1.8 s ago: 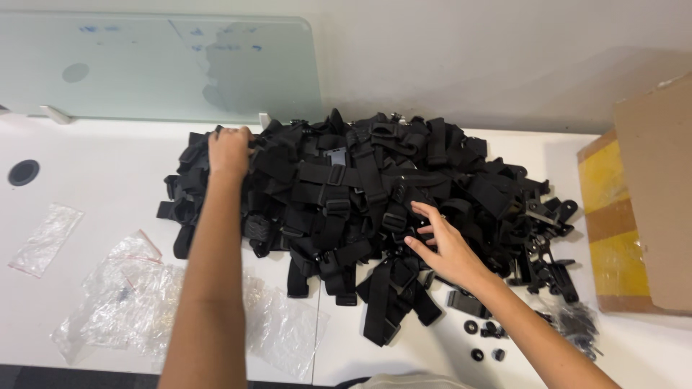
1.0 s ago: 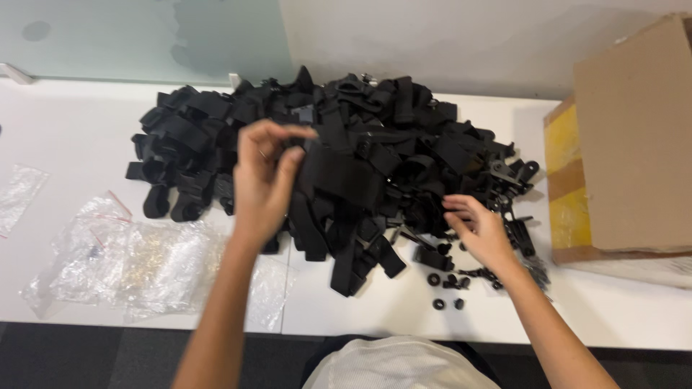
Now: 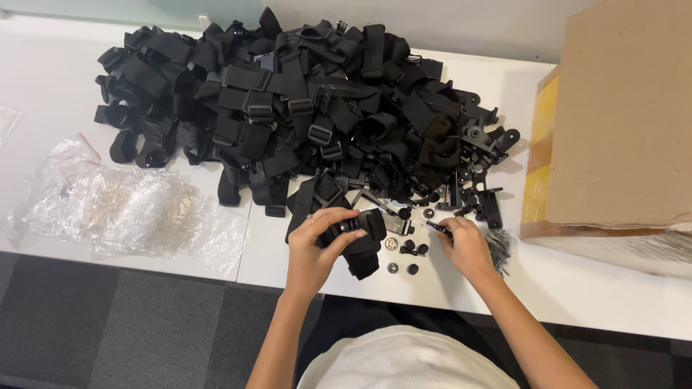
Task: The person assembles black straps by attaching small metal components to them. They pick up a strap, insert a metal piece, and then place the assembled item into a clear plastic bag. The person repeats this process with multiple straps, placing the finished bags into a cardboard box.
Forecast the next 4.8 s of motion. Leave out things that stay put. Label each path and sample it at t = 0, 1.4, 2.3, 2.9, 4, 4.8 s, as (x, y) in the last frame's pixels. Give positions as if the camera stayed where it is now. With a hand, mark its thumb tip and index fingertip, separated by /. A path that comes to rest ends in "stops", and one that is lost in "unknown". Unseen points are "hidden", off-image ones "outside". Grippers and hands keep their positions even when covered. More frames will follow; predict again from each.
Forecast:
black head strap with mount: (356, 238) (391, 224) (393, 226) (392, 218) (396, 227) (401, 218)
black thumb screw: (440, 228) (421, 197) (420, 198) (418, 201) (421, 197) (431, 189)
left hand: (361, 233)/(354, 215) (398, 215)/(394, 189) (407, 211)/(402, 188) (405, 214)/(398, 191) (407, 211)/(403, 189) (413, 202)/(409, 178)
right hand: (439, 235)/(443, 225) (429, 207)/(423, 186) (429, 202)/(427, 191) (428, 205)/(425, 191) (433, 194)/(426, 193) (439, 189)/(448, 213)

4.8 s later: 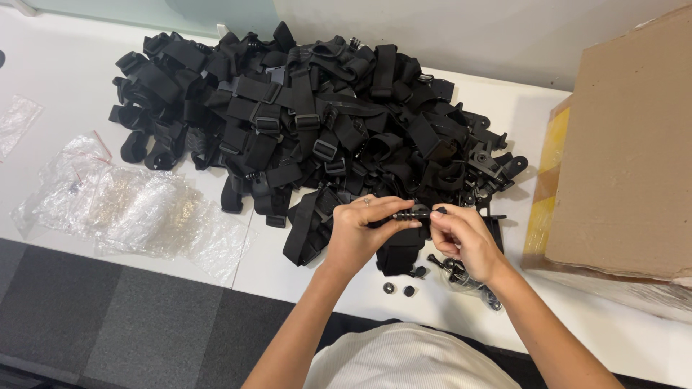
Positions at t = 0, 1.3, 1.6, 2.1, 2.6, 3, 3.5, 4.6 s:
right hand: (439, 213)/(447, 237) (426, 210)/(422, 203) (438, 208)/(430, 200) (436, 208)/(433, 209) (442, 205)/(427, 205) (446, 220)/(439, 206) (458, 200)/(447, 195) (451, 216)/(447, 205)

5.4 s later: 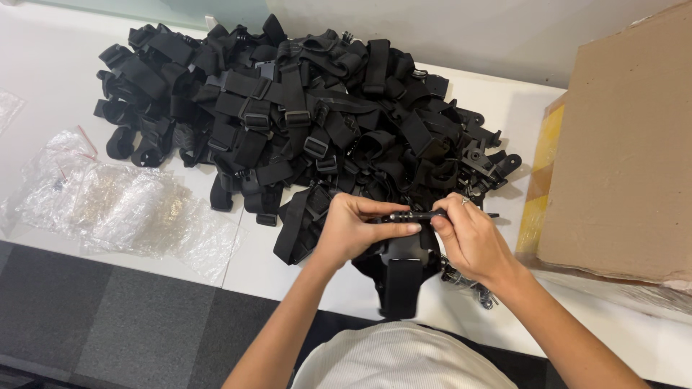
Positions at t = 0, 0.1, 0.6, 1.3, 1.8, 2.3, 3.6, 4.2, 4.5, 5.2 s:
black head strap with mount: (402, 259) (401, 251) (386, 235) (392, 223) (394, 223) (391, 230) (331, 259) (317, 262) (312, 268) (343, 241)
black thumb screw: (429, 215) (426, 213) (418, 217) (426, 217) (428, 207) (426, 208) (364, 241) (358, 244) (362, 242) (376, 230)
left hand: (409, 228)/(405, 209) (411, 227)/(405, 208) (394, 223)/(399, 206) (392, 214)/(404, 197) (408, 215)/(403, 193) (406, 217)/(402, 195) (348, 249)/(348, 225) (332, 253)/(331, 228) (328, 252)/(327, 230) (348, 239)/(345, 217)
right hand: (433, 215)/(436, 211) (434, 210)/(435, 213) (424, 205)/(433, 232) (434, 200)/(456, 232) (448, 193)/(451, 234) (447, 202)/(447, 186) (375, 246)/(380, 222) (368, 241)/(362, 234) (372, 238)/(374, 250) (385, 225)/(391, 247)

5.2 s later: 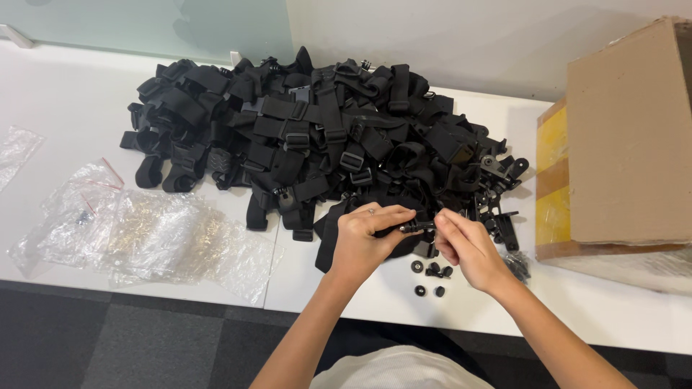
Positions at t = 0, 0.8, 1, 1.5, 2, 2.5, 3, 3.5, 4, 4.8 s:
black head strap with mount: (409, 233) (435, 237) (446, 236) (432, 245) (427, 240) (436, 229) (409, 224) (411, 227) (388, 235) (356, 245)
black thumb screw: (430, 225) (450, 222) (464, 223) (457, 239) hidden hidden hidden hidden hidden hidden
left hand: (413, 231)/(410, 210) (444, 242)/(437, 216) (411, 218)/(408, 200) (419, 241)/(404, 212) (403, 198)/(422, 204) (421, 215)/(406, 204) (412, 210)/(406, 227) (407, 214)/(392, 190) (386, 225)/(363, 197) (314, 268)/(323, 252)
right hand: (441, 219)/(443, 241) (455, 204)/(471, 232) (467, 202)/(480, 226) (454, 217)/(472, 238) (424, 222)/(443, 221) (441, 220)/(445, 207) (467, 211)/(440, 195) (425, 217)/(425, 193) (409, 222)/(405, 201) (359, 224)/(345, 233)

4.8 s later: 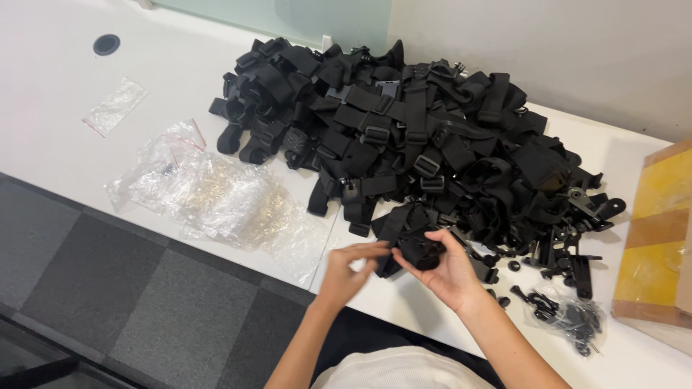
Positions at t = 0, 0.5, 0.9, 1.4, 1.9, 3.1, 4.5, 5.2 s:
black head strap with mount: (421, 251) (411, 255) (411, 265) (413, 272) (411, 272) (488, 256) (551, 237) (536, 236)
clear plastic zip bag: (301, 252) (301, 243) (338, 230) (330, 251) (329, 247) (460, 216) (507, 212) (503, 234)
left hand: (372, 264)/(384, 251) (318, 251)/(313, 244) (308, 224)/(319, 228) (348, 255)/(339, 243) (362, 263)/(346, 263) (475, 241)/(467, 233) (490, 215)/(486, 209) (494, 226)/(492, 222)
right hand: (429, 230)/(410, 236) (422, 237)/(403, 236) (415, 257)/(393, 236) (415, 254)/(404, 258) (406, 264)/(433, 231) (477, 237)/(462, 230) (532, 219)/(536, 220) (512, 237)/(522, 237)

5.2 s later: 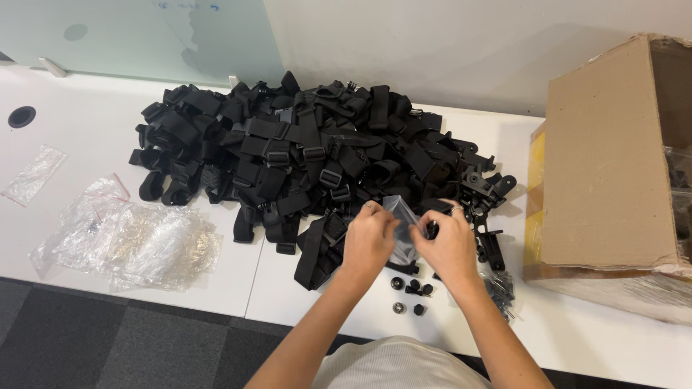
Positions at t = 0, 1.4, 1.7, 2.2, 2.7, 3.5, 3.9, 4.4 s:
black head strap with mount: (434, 224) (400, 240) (397, 246) (391, 238) (393, 245) (385, 254) stops
clear plastic zip bag: (400, 228) (379, 235) (367, 231) (356, 224) (393, 243) (384, 252) stops
left hand: (394, 222)/(393, 219) (377, 243)/(389, 214) (373, 250)/(391, 223) (378, 246)/(384, 211) (376, 236)/(380, 222) (355, 241)/(354, 235) (367, 260)/(359, 242) (360, 247)/(358, 240)
right hand: (413, 229)/(423, 228) (394, 258)/(395, 222) (386, 257)/(396, 220) (392, 242)/(401, 228) (412, 238)/(425, 240) (409, 256)/(412, 251) (417, 243)/(424, 230) (418, 245)/(422, 240)

